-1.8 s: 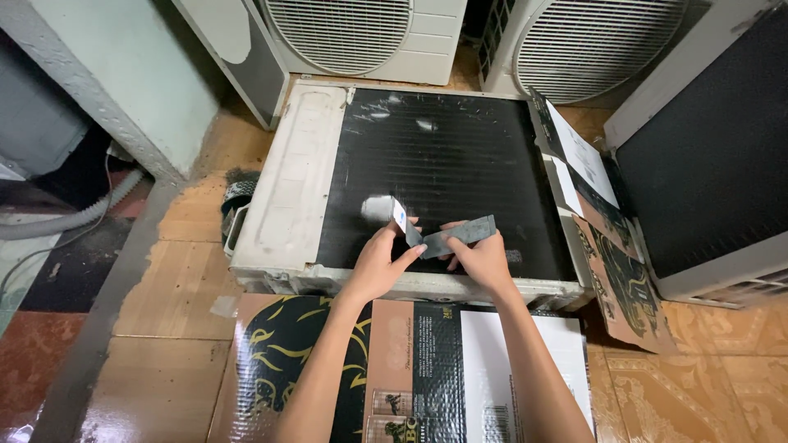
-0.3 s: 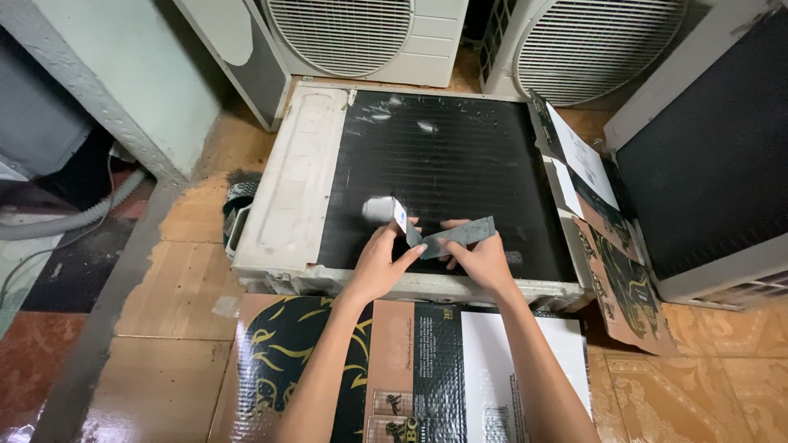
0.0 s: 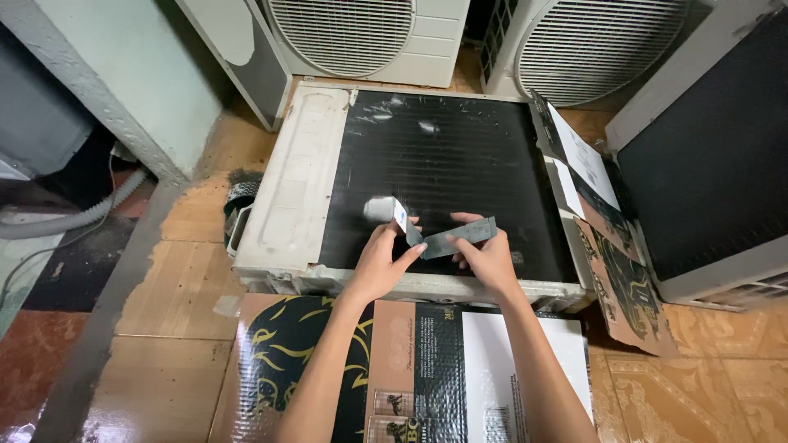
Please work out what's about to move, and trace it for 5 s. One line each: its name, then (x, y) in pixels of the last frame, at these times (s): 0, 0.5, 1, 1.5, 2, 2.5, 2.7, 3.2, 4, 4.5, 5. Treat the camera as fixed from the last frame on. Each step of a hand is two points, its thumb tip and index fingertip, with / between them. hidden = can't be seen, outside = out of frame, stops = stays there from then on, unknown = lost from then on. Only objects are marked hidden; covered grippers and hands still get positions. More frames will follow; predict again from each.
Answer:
right hand: (451, 239)/(453, 218) (455, 240)/(453, 221) (456, 239)/(449, 219) (456, 239)/(450, 220) (456, 239)/(448, 223) (456, 240)/(449, 224) (455, 241)/(448, 225) (457, 240)/(448, 225) (457, 240)/(449, 223) (457, 240)/(450, 224) (467, 230)/(462, 215)

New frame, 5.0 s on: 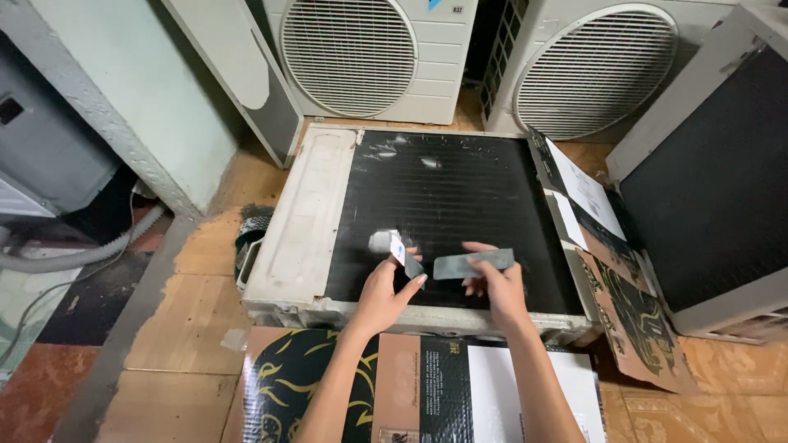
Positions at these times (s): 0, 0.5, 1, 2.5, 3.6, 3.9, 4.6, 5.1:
metal scraper blade with white label: (405, 257) (408, 258) (410, 256) (403, 259) (409, 270) (410, 272) (412, 273) (417, 275)
plain grey metal scraper blade: (473, 263) (483, 246) (484, 252) (500, 257) (510, 263) (488, 267) (467, 276) (466, 274)
right hand: (470, 261)/(465, 247) (471, 250)/(471, 252) (474, 255)/(471, 265) (471, 253)/(485, 231) (483, 254)/(504, 253) (467, 276)/(474, 249) (451, 281)/(469, 247) (461, 277)/(476, 258)

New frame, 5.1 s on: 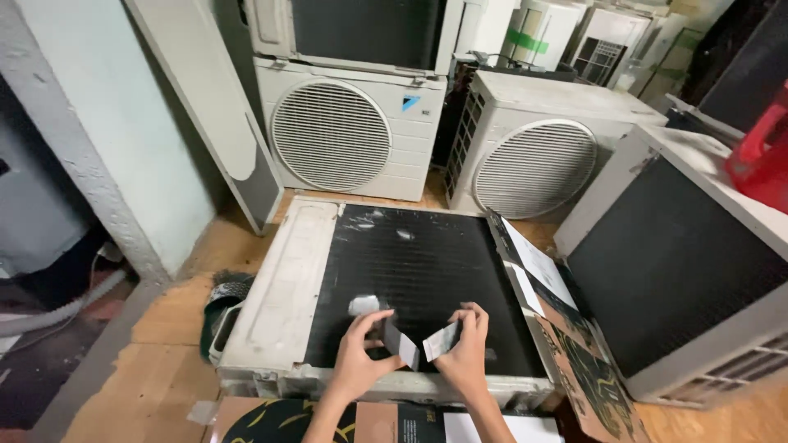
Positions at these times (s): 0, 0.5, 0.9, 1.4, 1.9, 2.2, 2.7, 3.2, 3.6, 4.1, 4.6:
metal scraper blade with white label: (398, 341) (393, 337) (393, 331) (393, 335) (397, 339) (398, 340) (400, 342) (397, 342) (389, 353) (355, 362) (355, 368)
plain grey metal scraper blade: (442, 341) (436, 342) (451, 354) (455, 367) (468, 350) (470, 381) (471, 390) (476, 392) (499, 374) (502, 375) (496, 385)
left hand: (406, 354)/(396, 313) (393, 348)/(383, 306) (394, 343)/(377, 310) (394, 346)/(379, 311) (396, 350)/(385, 312) (397, 351)/(386, 312) (398, 353)/(387, 313) (396, 349)/(382, 308) (385, 366)/(378, 322) (359, 383)/(343, 343) (358, 381)/(347, 357)
right hand: (437, 344)/(450, 325) (428, 348)/(444, 322) (454, 365)/(450, 326) (462, 386)/(458, 341) (467, 366)/(482, 321) (468, 402)/(489, 342) (466, 414)/(486, 362) (485, 410)/(492, 358) (502, 391)/(517, 345) (497, 399)/(505, 365) (496, 404)/(498, 368)

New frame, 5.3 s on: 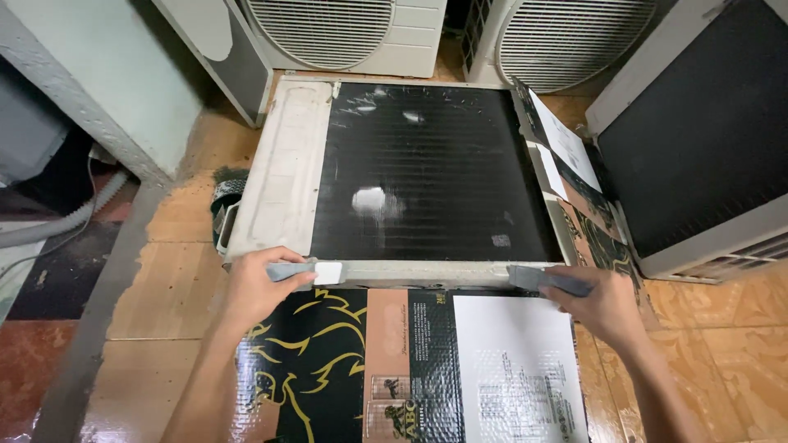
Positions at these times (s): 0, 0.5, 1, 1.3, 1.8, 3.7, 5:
metal scraper blade with white label: (304, 272) (331, 275) (348, 272) (322, 256) (377, 259) (351, 317) (394, 307)
plain grey metal scraper blade: (548, 281) (477, 284) (475, 272) (522, 263) (446, 262) (505, 322) (456, 306)
left hand: (312, 272)/(306, 261) (337, 281)/(328, 269) (356, 282)/(346, 270) (325, 262)/(317, 250) (377, 262)/(371, 249) (366, 315)/(359, 311) (408, 295)/(410, 296)
right hand: (552, 294)/(548, 268) (477, 295)/(478, 275) (475, 282)/(479, 264) (518, 265)/(523, 255) (448, 264)/(447, 251) (474, 317)/(453, 315) (430, 293)/(424, 289)

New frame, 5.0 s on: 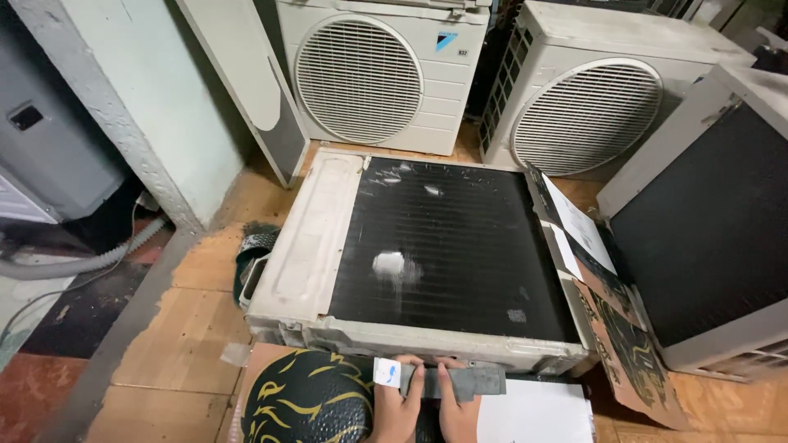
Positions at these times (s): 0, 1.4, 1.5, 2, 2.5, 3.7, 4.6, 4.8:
metal scraper blade with white label: (405, 377) (405, 375) (406, 375) (399, 371) (415, 192) (435, 166) (441, 162) (443, 164)
plain grey metal scraper blade: (469, 381) (468, 381) (468, 381) (485, 383) (511, 297) (506, 257) (473, 186) (471, 186)
left hand: (420, 365)/(422, 366) (424, 367)/(424, 366) (424, 368)/(424, 366) (424, 364)/(424, 359) (428, 195)/(426, 190) (449, 176)/(440, 170) (453, 171)/(444, 159) (452, 176)/(445, 161)
right hand: (443, 365)/(436, 360) (437, 365)/(432, 366) (437, 365)/(432, 366) (464, 375)/(451, 369) (493, 286)/(490, 271) (485, 249)/(492, 248) (461, 199)/(462, 202) (461, 199)/(460, 201)

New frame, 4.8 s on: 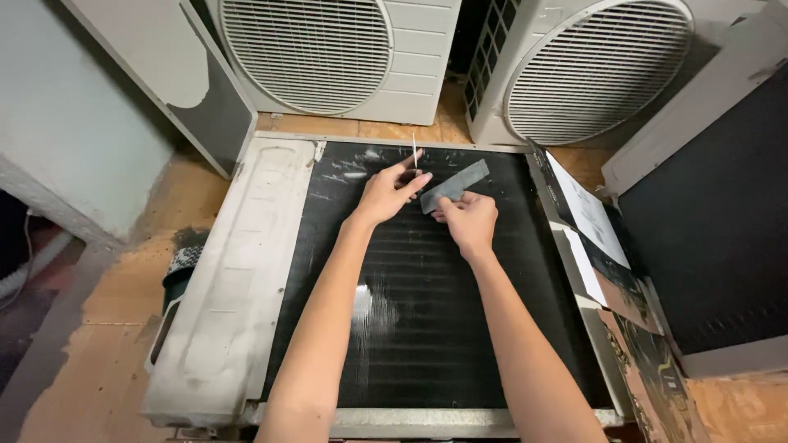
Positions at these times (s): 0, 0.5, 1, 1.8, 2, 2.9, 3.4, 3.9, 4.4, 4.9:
plain grey metal scraper blade: (454, 186) (455, 185) (449, 180) (450, 181) (449, 179) (445, 169) (446, 177) (445, 167) (446, 167) (454, 174)
right hand: (441, 203)/(441, 205) (440, 203)/(443, 208) (438, 197)/(442, 208) (440, 198)/(444, 213) (438, 197)/(444, 211) (436, 192)/(437, 210) (438, 191)/(440, 214) (436, 186)/(436, 206) stops

